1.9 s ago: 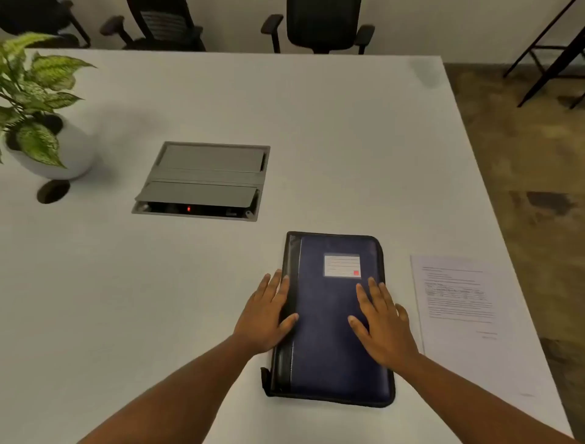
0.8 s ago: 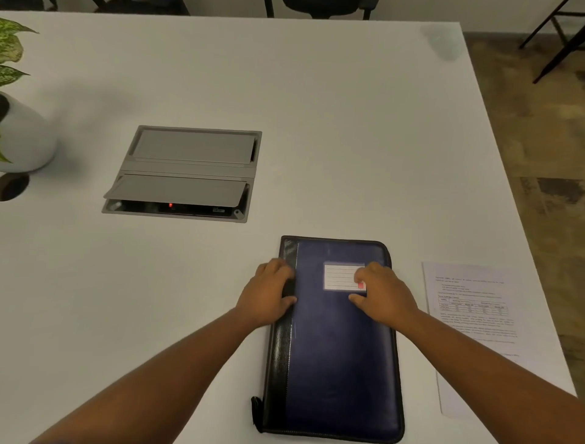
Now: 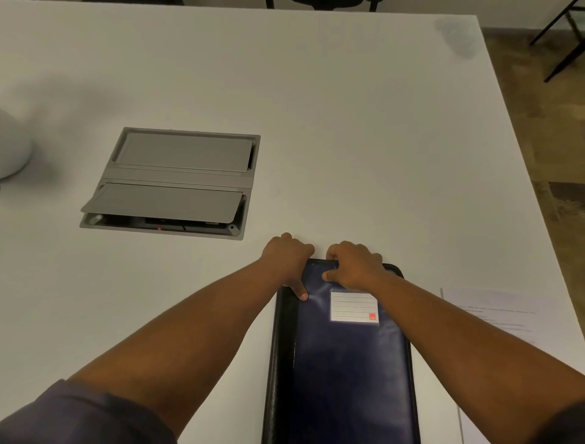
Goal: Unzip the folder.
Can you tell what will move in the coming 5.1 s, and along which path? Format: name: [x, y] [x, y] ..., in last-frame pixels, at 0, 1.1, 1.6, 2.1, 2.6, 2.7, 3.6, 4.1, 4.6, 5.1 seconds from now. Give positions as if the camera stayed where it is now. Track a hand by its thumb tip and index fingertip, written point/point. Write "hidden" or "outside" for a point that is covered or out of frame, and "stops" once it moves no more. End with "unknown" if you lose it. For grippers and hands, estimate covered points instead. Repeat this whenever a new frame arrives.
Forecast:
left hand: [308, 296]/[303, 257] [305, 286]/[305, 260] [302, 285]/[308, 259] [302, 284]/[306, 261] [301, 286]/[305, 262] [301, 286]/[305, 262] [415, 307]/[372, 257] [415, 302]/[378, 259] [414, 301]/[380, 260] [427, 349]/[377, 278]
right hand: [322, 276]/[327, 263] [322, 264]/[322, 265] [314, 260]/[314, 259] [323, 256]/[321, 257] [387, 260]/[387, 260] [404, 264]/[404, 266] [408, 278]/[397, 281] [414, 285]/[405, 284] [425, 352]/[418, 356] [425, 377]/[414, 373]

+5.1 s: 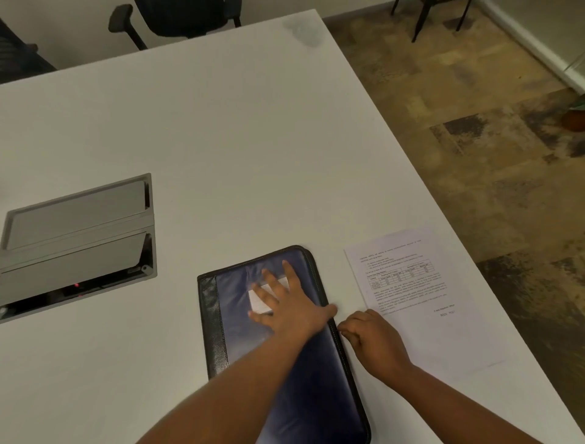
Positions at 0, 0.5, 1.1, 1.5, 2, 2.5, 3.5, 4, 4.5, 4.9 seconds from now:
navy blue zippered folder: [283, 350] [283, 358] [283, 363] [285, 371] stops
left hand: [340, 306]/[281, 262] [342, 315]/[288, 275] [342, 314]/[288, 275] [352, 410]/[342, 335] outside/[360, 384] outside/[358, 385] outside/[317, 402] outside/[317, 400] outside/[318, 399] outside/[306, 401]
right hand: [347, 330]/[338, 331] [369, 356]/[353, 354] outside [388, 434]/[375, 435] [379, 439]/outside outside outside outside outside outside

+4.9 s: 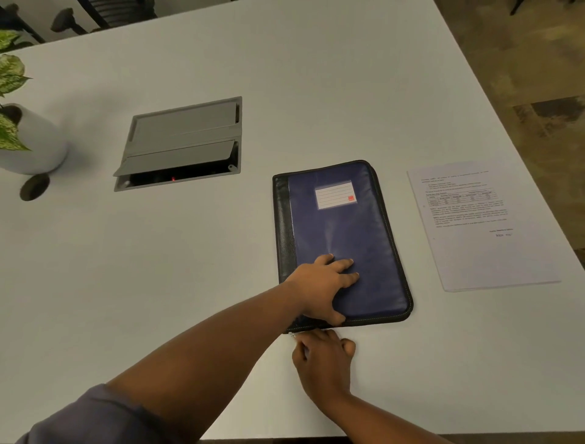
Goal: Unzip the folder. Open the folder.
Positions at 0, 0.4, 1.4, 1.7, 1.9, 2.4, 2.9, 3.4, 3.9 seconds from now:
navy blue zippered folder: [340, 244] [340, 245] [339, 244] [339, 245] [336, 247] [336, 246] [340, 242] [307, 255] [275, 258]
left hand: [341, 319]/[355, 272] [311, 330]/[331, 274] [311, 327]/[331, 276] [315, 328]/[328, 278] [321, 314]/[320, 274] [316, 307]/[284, 271] [312, 310]/[293, 275] [259, 217]/[250, 193] [177, 245]/[160, 203]
right hand: [294, 355]/[295, 348] [290, 352]/[294, 349] [280, 352]/[283, 342] [323, 341]/[316, 332] [372, 290]/[379, 270] [381, 279]/[395, 262] [387, 252]/[392, 243] [273, 262]/[257, 236] [349, 280]/[361, 244]

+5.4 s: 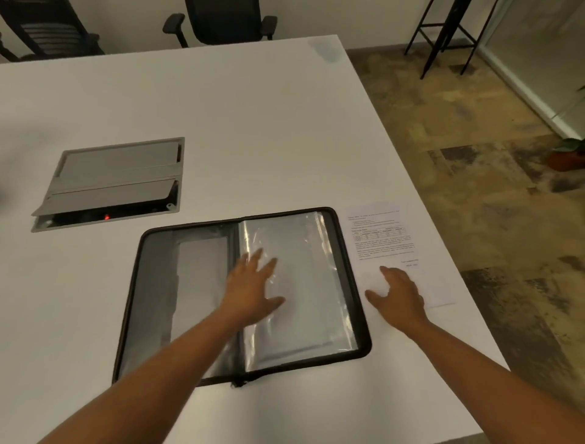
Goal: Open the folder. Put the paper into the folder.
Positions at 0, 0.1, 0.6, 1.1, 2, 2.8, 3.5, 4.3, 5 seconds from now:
printed white paper sheet: [393, 255] [392, 259] [391, 258] [391, 259] [339, 232] [266, 195] [292, 180] [295, 148] [270, 139]
left hand: [290, 300]/[281, 256] [334, 301]/[329, 259] [371, 306]/[367, 278] [369, 306]/[367, 279] [300, 242]/[302, 233] [223, 206]/[227, 192] [235, 202]/[235, 199] [266, 234]/[270, 232] [267, 219]/[270, 214]
right hand: [370, 291]/[388, 268] [395, 283]/[417, 266] [426, 277]/[441, 277] [437, 273]/[433, 271] [392, 251]/[385, 243] [301, 205]/[297, 197] [317, 184]/[313, 180] [312, 166]/[310, 161] [290, 164]/[287, 158]

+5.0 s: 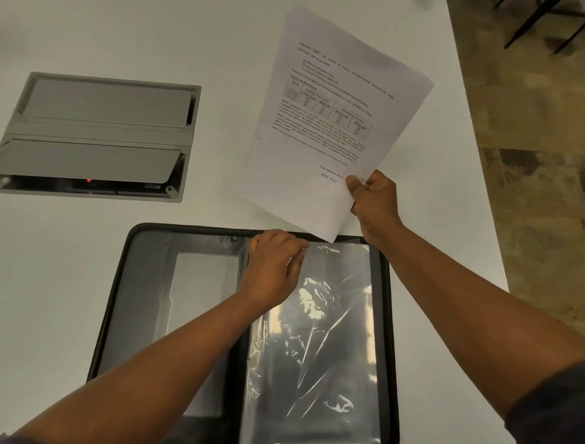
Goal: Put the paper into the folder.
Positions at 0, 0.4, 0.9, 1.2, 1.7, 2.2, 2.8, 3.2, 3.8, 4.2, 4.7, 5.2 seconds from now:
printed white paper sheet: [324, 128] [322, 157] [336, 177] [336, 184] [339, 186] [335, 190] [315, 211] [314, 222] [313, 245] [313, 257] [311, 267] [310, 274]
left hand: [300, 253]/[304, 247] [299, 254]/[303, 245] [267, 210]/[258, 193] [265, 220]/[274, 214] [272, 228]/[281, 218] [273, 238]/[277, 228] [271, 209]/[275, 204] [273, 213]/[277, 203] [274, 214]/[277, 210] [274, 217]/[280, 210] [270, 216]/[277, 214] [271, 215]/[277, 207]
right hand: [348, 180]/[346, 170] [350, 198]/[349, 187] [361, 209]/[358, 199] [361, 212]/[358, 203] [362, 215]/[360, 205] [360, 216]/[358, 204] [351, 227]/[344, 217] [352, 223]/[346, 213] [353, 227]/[346, 217] [351, 223]/[346, 217] [351, 220]/[347, 213] [354, 224]/[348, 214]

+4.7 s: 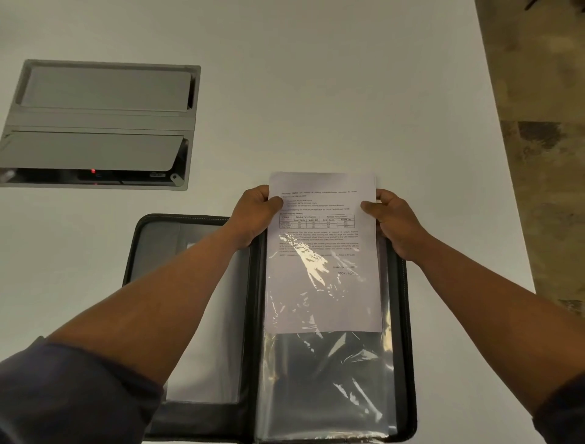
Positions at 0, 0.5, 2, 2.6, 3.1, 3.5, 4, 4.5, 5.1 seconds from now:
printed white paper sheet: [323, 252] [321, 259] [324, 270] [323, 294] [322, 312] [322, 318] [323, 331] [322, 335] [325, 337]
left hand: [278, 201]/[286, 198] [280, 199]/[285, 191] [310, 252]/[289, 185] [311, 254]/[293, 194] [311, 255]/[295, 196] [311, 254]/[295, 197] [310, 254]/[295, 198] [309, 254]/[296, 202] [274, 286]/[259, 245]
right hand: [364, 202]/[359, 195] [366, 206]/[360, 196] [345, 194]/[336, 191] [337, 212]/[324, 214] [326, 226]/[321, 232] [325, 244]/[315, 235] [324, 239]/[310, 237] [330, 240]/[309, 235] [330, 293]/[333, 263]

